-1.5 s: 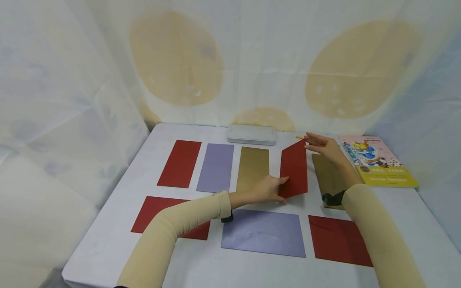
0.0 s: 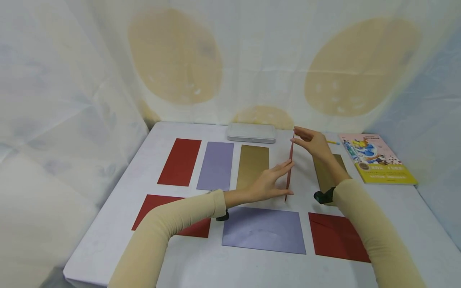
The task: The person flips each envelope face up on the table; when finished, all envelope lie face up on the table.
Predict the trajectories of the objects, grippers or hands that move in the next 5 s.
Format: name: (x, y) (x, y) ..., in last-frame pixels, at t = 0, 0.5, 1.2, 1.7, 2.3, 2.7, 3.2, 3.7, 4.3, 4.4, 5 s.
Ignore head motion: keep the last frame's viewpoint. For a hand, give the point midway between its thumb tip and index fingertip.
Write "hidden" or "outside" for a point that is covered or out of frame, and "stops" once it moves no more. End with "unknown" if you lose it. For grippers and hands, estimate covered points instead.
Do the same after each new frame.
red envelope: (290, 166) (287, 167) (285, 170) (291, 174) stops
left hand: (295, 178) (289, 177) (279, 179) (281, 187) (281, 191) (281, 193) (282, 193) (276, 192) (255, 186) (253, 186) (250, 186)
right hand: (294, 134) (295, 138) (292, 155) (296, 159) (298, 161) (300, 168) (300, 169) (299, 168) (276, 156) (274, 154) (263, 150)

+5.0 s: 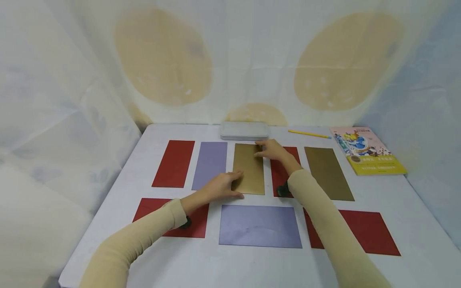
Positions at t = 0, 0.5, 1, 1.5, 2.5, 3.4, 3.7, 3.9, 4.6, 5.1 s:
gold envelope: (249, 168) (248, 168) (249, 168) (248, 165) (247, 162) (249, 164) (247, 163) (247, 163) (243, 161) (240, 162)
left hand: (245, 184) (243, 183) (243, 184) (243, 183) (239, 183) (246, 181) (246, 174) (245, 174) (238, 173) (232, 174)
right hand: (256, 148) (256, 147) (258, 146) (258, 145) (258, 134) (255, 130) (252, 130) (252, 130) (256, 147) (252, 155)

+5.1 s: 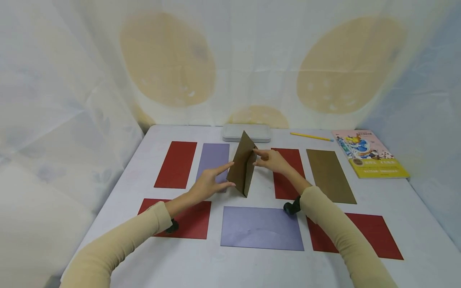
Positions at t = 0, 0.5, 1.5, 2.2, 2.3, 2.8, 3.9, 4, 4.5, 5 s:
gold envelope: (242, 164) (248, 170) stops
left hand: (234, 175) (237, 185) (239, 195) (239, 194) (239, 195) (222, 192) (205, 184) stops
right hand: (254, 156) (255, 163) (261, 178) (262, 178) (262, 178) (249, 167) (227, 150) (227, 150) (223, 148) (225, 143)

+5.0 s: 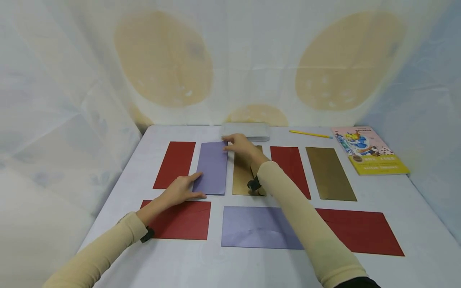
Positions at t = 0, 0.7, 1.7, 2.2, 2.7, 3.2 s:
lavender envelope: (211, 168) (214, 163) (221, 167) (219, 168) (218, 168) (221, 164)
left hand: (205, 185) (208, 184) (215, 183) (214, 184) (217, 187) (219, 184)
right hand: (224, 143) (223, 133) (222, 134) (220, 135) (220, 133) (225, 130)

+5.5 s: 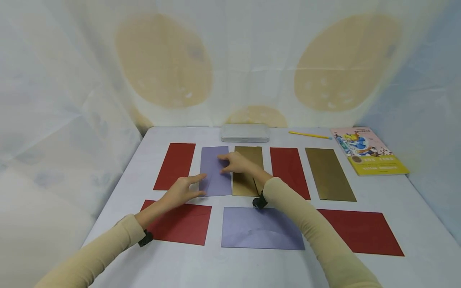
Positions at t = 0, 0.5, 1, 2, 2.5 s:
left hand: (207, 185) (209, 189) (207, 187) (180, 183) (166, 182)
right hand: (220, 164) (219, 166) (219, 167) (196, 168) (183, 173)

